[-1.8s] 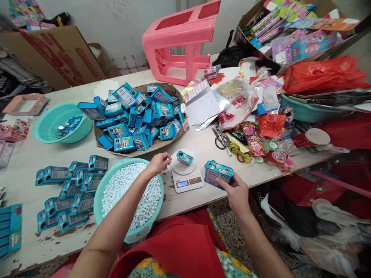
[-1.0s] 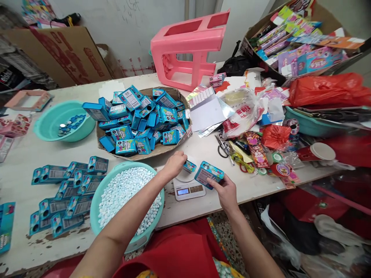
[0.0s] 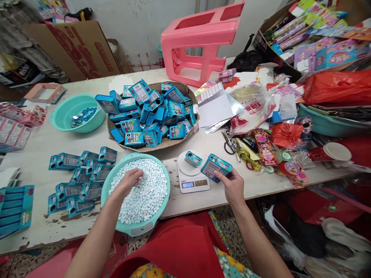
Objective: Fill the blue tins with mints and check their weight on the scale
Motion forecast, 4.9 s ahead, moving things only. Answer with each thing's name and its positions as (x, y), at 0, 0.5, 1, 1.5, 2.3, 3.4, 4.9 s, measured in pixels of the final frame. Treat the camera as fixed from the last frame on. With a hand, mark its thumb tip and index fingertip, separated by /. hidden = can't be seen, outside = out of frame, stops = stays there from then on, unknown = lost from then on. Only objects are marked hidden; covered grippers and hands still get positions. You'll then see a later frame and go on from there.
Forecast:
blue mint tin: (193, 158) (193, 158) (193, 158) (193, 158) (170, 161) (155, 179) (156, 170)
blue mint tin: (216, 168) (228, 170) (227, 165) (219, 166) (195, 159) (186, 162) (186, 162)
blue mint tin: hidden hidden hidden (226, 161) (225, 175) stops
left hand: (145, 171)/(143, 176) (190, 155)/(194, 155) (181, 150)/(181, 149) (150, 165)/(152, 163) (170, 164)/(169, 155) (127, 173)/(136, 171) (127, 181)/(123, 166)
right hand: (216, 172)/(219, 166) (229, 173)/(231, 168) (227, 168)/(230, 164) (219, 168)/(223, 164) (194, 162)/(200, 155) (149, 187)/(152, 178) (151, 177)/(153, 167)

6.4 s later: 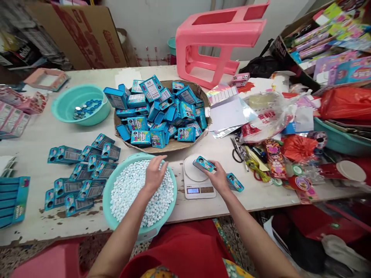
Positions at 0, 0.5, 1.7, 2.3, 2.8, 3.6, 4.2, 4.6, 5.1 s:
blue mint tin: (204, 164) (133, 164) (70, 165) (69, 168) stops
blue mint tin: (235, 182) (235, 182) (235, 182) (235, 182) (196, 168) (159, 180) (193, 170) (200, 168) (200, 168)
blue mint tin: (140, 137) (140, 137) (140, 137) (140, 137) (140, 137) (140, 137) (140, 137) (140, 137) (157, 168)
left hand: (167, 163)/(168, 155) (131, 171)/(122, 161) (92, 160)/(91, 157) (158, 182)/(156, 178) (126, 172)/(132, 176) (127, 163)/(137, 174) (137, 155)/(134, 149) (143, 144)/(149, 129) (157, 180)/(156, 155)
right hand: (204, 168)/(209, 160) (207, 177)/(222, 158) (217, 172)/(220, 163) (221, 179)/(221, 174) (192, 173)/(195, 164) (154, 187)/(153, 176) (190, 174)/(193, 166) (202, 170)/(209, 159) (173, 179)/(180, 158)

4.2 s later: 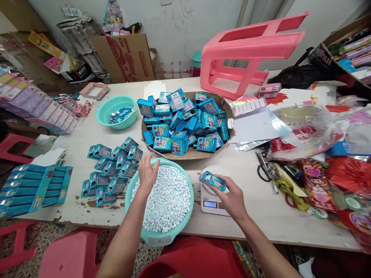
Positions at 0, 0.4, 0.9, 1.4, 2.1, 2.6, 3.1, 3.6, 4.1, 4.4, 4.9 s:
blue mint tin: (162, 143) (162, 143) (180, 175) (182, 201) (179, 197) (162, 205) (162, 201) (162, 197) (163, 194) (163, 193) (179, 193)
left hand: (160, 160)/(157, 154) (165, 149)/(171, 136) (180, 187)/(180, 162) (172, 193)/(177, 188) (161, 181)/(158, 184) (141, 184)/(146, 186) (139, 180)/(145, 186) (143, 179)/(145, 183) (144, 177)/(148, 179) (144, 179)/(149, 179) (168, 177)/(167, 176)
right hand: (211, 186)/(214, 177) (223, 183)/(231, 172) (196, 188)/(203, 168) (178, 212)/(181, 193) (177, 204)/(181, 191) (161, 211)/(161, 200) (160, 206)/(160, 196) (159, 204)/(160, 193) (161, 201)/(161, 191) (160, 200)/(161, 189) (176, 200)/(180, 187)

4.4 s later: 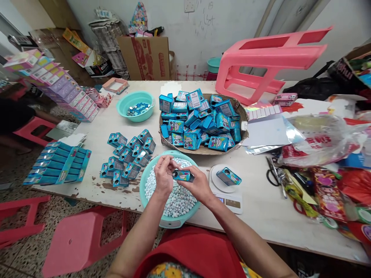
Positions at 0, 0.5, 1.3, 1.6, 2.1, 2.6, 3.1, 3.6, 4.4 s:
blue mint tin: (228, 177) (228, 177) (228, 177) (228, 177) (228, 177) (228, 177) (228, 177) (228, 177) (269, 209)
blue mint tin: (182, 175) (199, 174) (178, 184) (178, 183) (180, 181) (179, 180) (181, 181) (198, 189) (242, 173)
left hand: (170, 158)/(173, 159) (182, 166)/(180, 166) (162, 162)/(163, 168) (163, 159)/(164, 167) (165, 157)/(165, 163) (165, 159)/(167, 167) (169, 158)/(168, 167) unknown
right hand: (179, 180)/(181, 171) (195, 181)/(199, 170) (177, 186)/(178, 178) (175, 186)/(177, 176) (177, 183)/(179, 174) (176, 184)/(177, 176) (179, 186)/(180, 177) (190, 196)/(194, 184) (274, 209)/(278, 204)

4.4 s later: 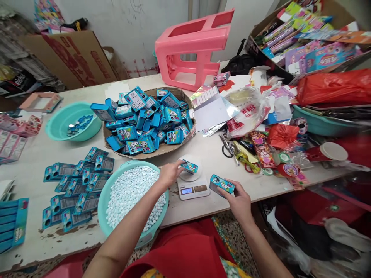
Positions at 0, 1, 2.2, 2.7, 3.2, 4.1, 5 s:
blue mint tin: (222, 186) (155, 191) (86, 218) (89, 216) (88, 220) stops
blue mint tin: (189, 167) (167, 177) (167, 177) (187, 169) (136, 203) (186, 171) (192, 165)
blue mint tin: (147, 144) (147, 144) (147, 144) (147, 144) (147, 144) (147, 144) (138, 181)
left hand: (184, 167)/(183, 166) (119, 185)/(138, 184) (66, 242)/(63, 240) (87, 221)/(83, 225) (96, 190)/(109, 198) (139, 162)/(136, 158) (122, 177)/(133, 174)
right hand: (220, 188)/(225, 181) (146, 199)/(143, 190) (129, 217)/(126, 201) (185, 171)/(193, 162) (132, 209)/(133, 199) (180, 176)/(183, 169) (160, 179)/(161, 162)

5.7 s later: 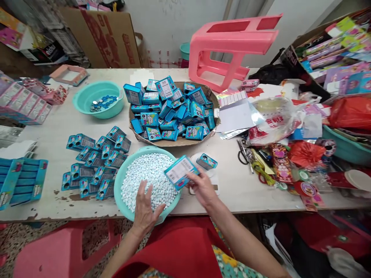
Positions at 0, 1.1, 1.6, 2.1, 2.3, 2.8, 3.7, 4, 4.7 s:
blue mint tin: (181, 172) (155, 184) (154, 182) (155, 182) (155, 180) (153, 180) (162, 175) (158, 174) (154, 180)
left hand: (164, 201)/(156, 184) (127, 169)/(131, 171) (128, 166)/(132, 169) (129, 163)/(132, 169) (129, 162)/(133, 167) (129, 159)/(133, 163) (129, 171)/(131, 170) (148, 174)/(145, 171) (127, 164)/(132, 168)
right hand: (189, 172)/(189, 166) (152, 191)/(151, 181) (151, 189)/(150, 179) (150, 189)/(150, 179) (151, 188)/(150, 178) (150, 186)/(150, 176) (161, 181)/(164, 169) (158, 181)/(160, 170) (153, 186)/(154, 176)

